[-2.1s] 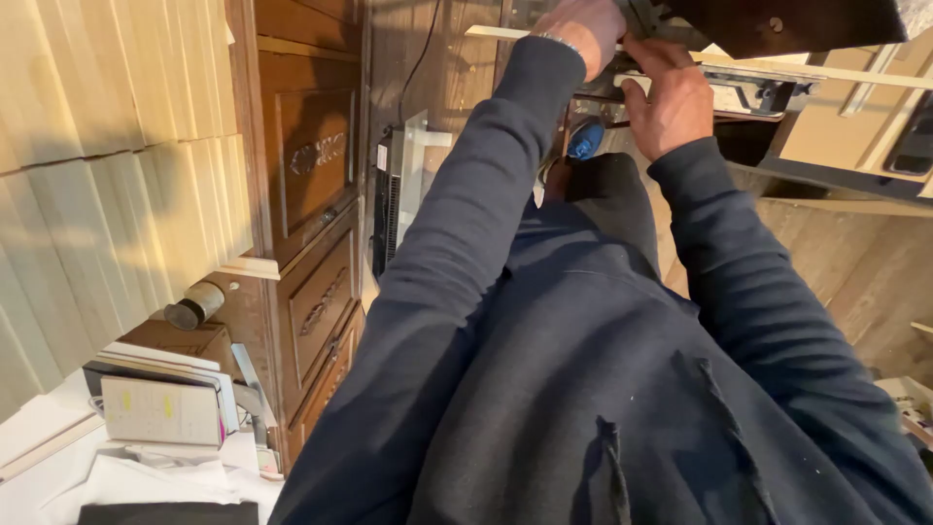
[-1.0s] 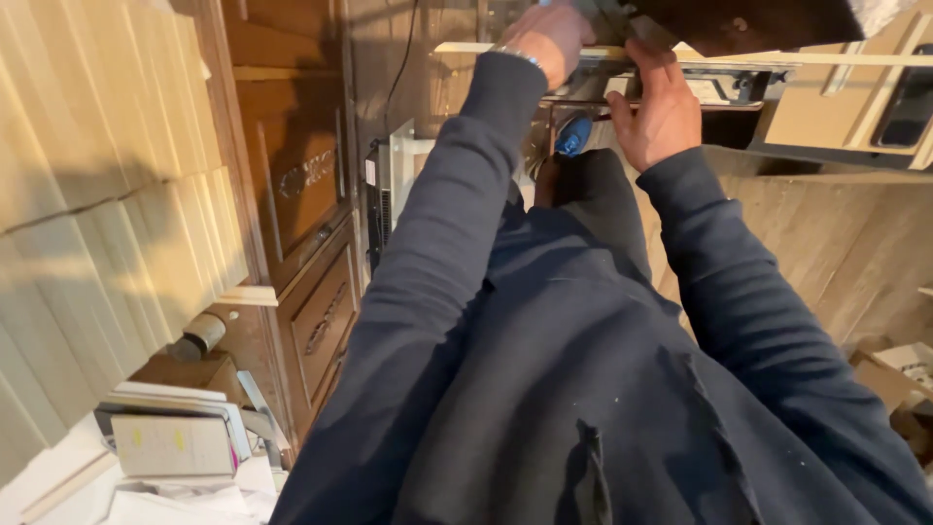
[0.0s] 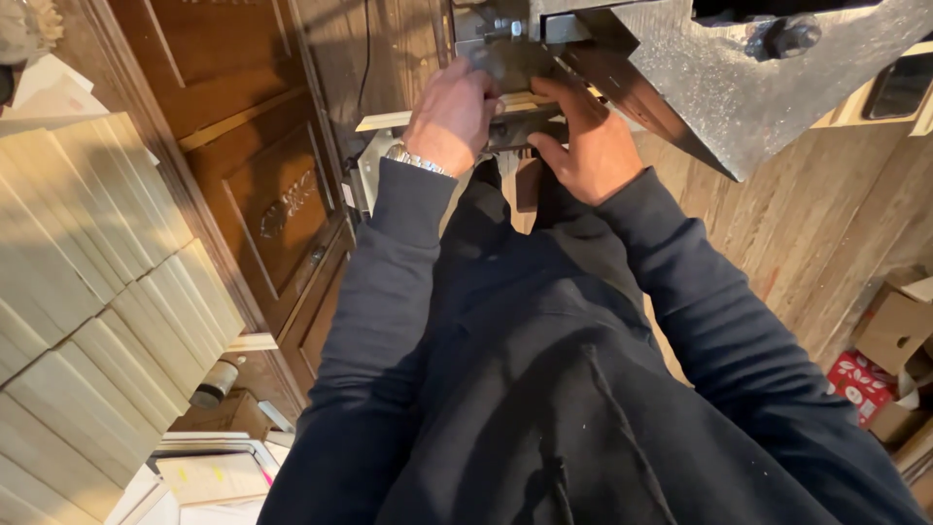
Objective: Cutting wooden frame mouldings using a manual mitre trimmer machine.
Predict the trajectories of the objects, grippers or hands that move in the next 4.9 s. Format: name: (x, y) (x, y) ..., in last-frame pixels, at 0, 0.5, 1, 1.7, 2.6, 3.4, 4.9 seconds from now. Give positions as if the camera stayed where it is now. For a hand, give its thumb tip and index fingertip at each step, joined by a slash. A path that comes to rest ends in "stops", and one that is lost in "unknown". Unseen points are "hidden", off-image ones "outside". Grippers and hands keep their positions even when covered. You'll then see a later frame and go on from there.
long pale wooden moulding strip: (519, 101) (522, 103) (583, 98) (582, 107) (576, 130) (583, 131) (577, 111)
left hand: (496, 104)/(493, 97) (504, 105)/(494, 99) (501, 103)/(494, 96) (323, 140)/(301, 121) (384, 128)/(378, 115) (382, 127)/(376, 113) (413, 117)/(424, 104)
right hand: (535, 143)/(541, 83) (534, 144)/(540, 83) (510, 154)/(519, 90) (516, 145)/(512, 101) (520, 160)/(513, 125) (522, 145)/(508, 130) (523, 139)/(510, 110)

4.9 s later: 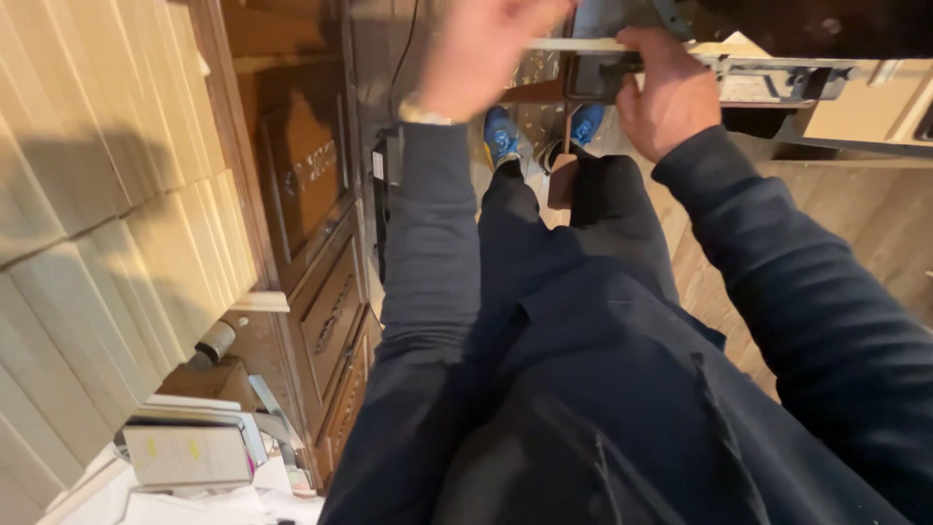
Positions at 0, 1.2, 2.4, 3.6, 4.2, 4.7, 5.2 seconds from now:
long pale wooden moulding strip: (703, 48) (669, 43) (668, 49) (636, 58) (636, 56) (634, 55) (642, 52)
left hand: (545, 19)/(556, 9) (614, 31)/(609, 33) (619, 38)/(616, 35) (635, 38)/(635, 35) (627, 41)/(634, 33) (629, 39)/(633, 33) (636, 38)/(632, 36)
right hand: (631, 81)/(628, 44) (887, 54)/(900, 35) (889, 47)/(890, 23) (893, 58)/(894, 59) (829, 44)/(830, 35) (829, 48)/(827, 48) unknown

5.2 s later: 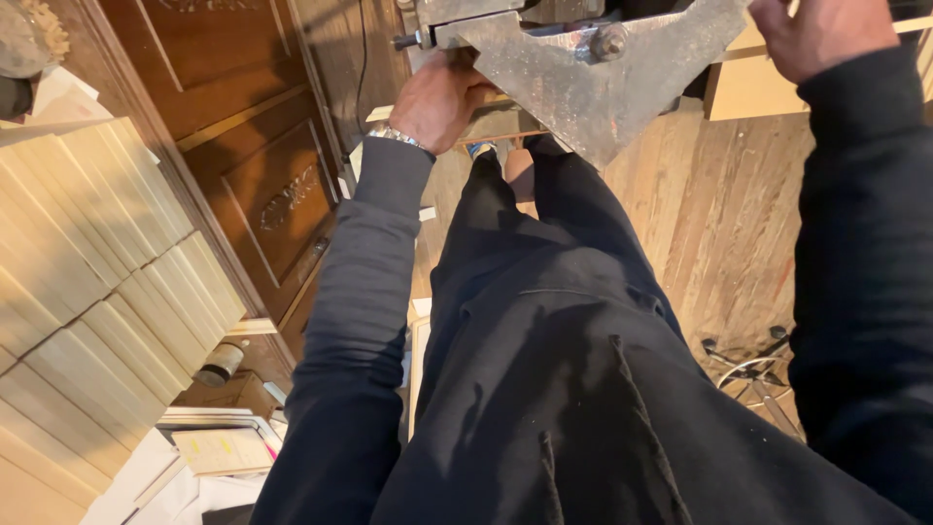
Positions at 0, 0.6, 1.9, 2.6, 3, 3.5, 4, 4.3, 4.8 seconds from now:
long pale wooden moulding strip: (499, 99) (499, 97) (735, 50) (739, 50) (741, 51) (738, 50) (729, 49) (513, 86) (503, 86)

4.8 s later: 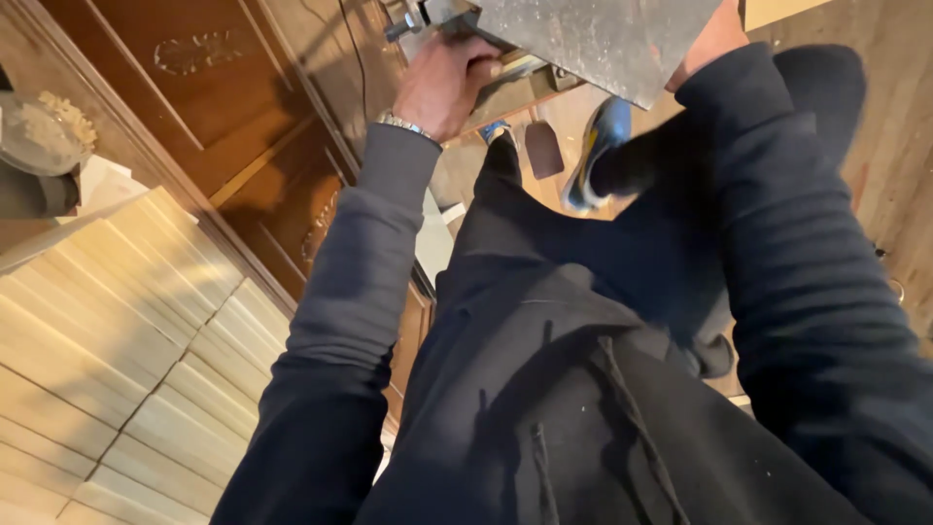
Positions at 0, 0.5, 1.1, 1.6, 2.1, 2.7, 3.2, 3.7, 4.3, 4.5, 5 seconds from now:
long pale wooden moulding strip: (518, 64) (511, 66) stops
right hand: (636, 39)/(636, 35) (632, 18)/(623, 11) (628, 29)/outside (623, 28)/(619, 0) (629, 28)/outside (623, 24)/outside (621, 25)/outside (625, 24)/(621, 1) (621, 25)/outside (620, 30)/(622, 4) (621, 29)/(631, 13)

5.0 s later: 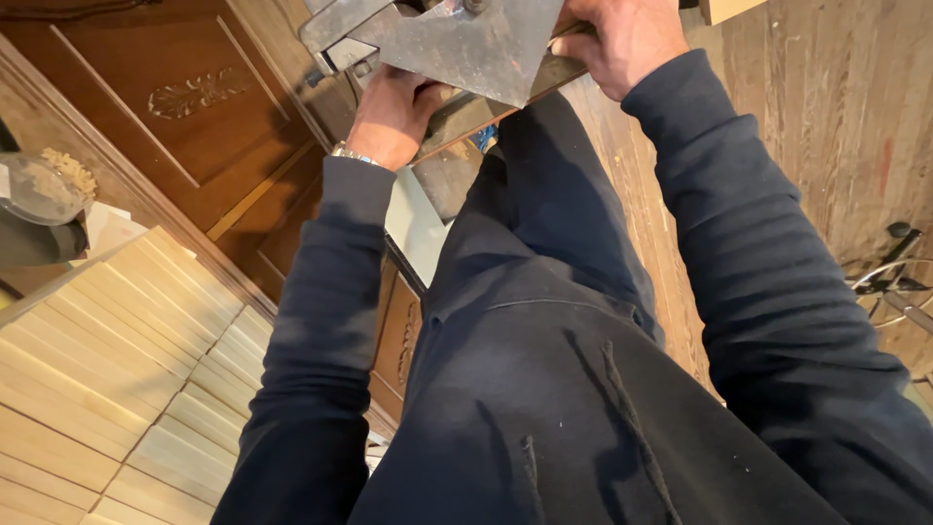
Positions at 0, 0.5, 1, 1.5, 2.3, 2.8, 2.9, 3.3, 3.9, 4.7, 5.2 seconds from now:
long pale wooden moulding strip: (458, 93) (459, 93) (457, 86) outside (453, 88) (460, 72) (462, 79) (461, 74) (452, 87) (487, 62) (489, 62)
left hand: (442, 94)/(440, 73) (444, 92)/(444, 78) (443, 90)/(447, 81) (441, 91)/(433, 88) (441, 86)/(441, 79) (440, 86)/(441, 78) (438, 82)/(441, 74) (441, 85)/(437, 77) (438, 85)/(442, 80) (466, 60)/(455, 54) unknown
right hand: (563, 50)/(572, 33) (563, 50)/(565, 36) (570, 46)/(557, 28) (577, 32)/(566, 10) (581, 32)/(571, 16) (565, 45)/(560, 25) (568, 42)/(566, 29) (574, 34)/(575, 24) (571, 41)/(573, 16) (580, 38)/(593, 6) (576, 46)/(579, 18)

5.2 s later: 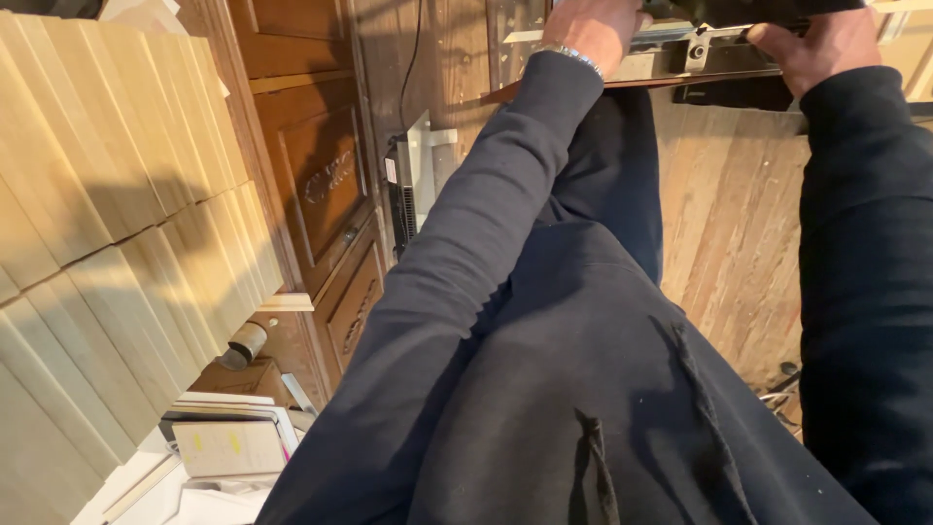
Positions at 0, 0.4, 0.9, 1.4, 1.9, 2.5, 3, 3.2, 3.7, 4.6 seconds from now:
right hand: (763, 39)/(781, 12) (768, 31)/(785, 10) (776, 37)/(807, 10) (794, 41)/(796, 17) (793, 35)/(800, 6) (792, 39)/(794, 15) (797, 37)/(802, 10) (800, 35)/(805, 8) (791, 38)/(793, 16) (778, 59)/(783, 46)

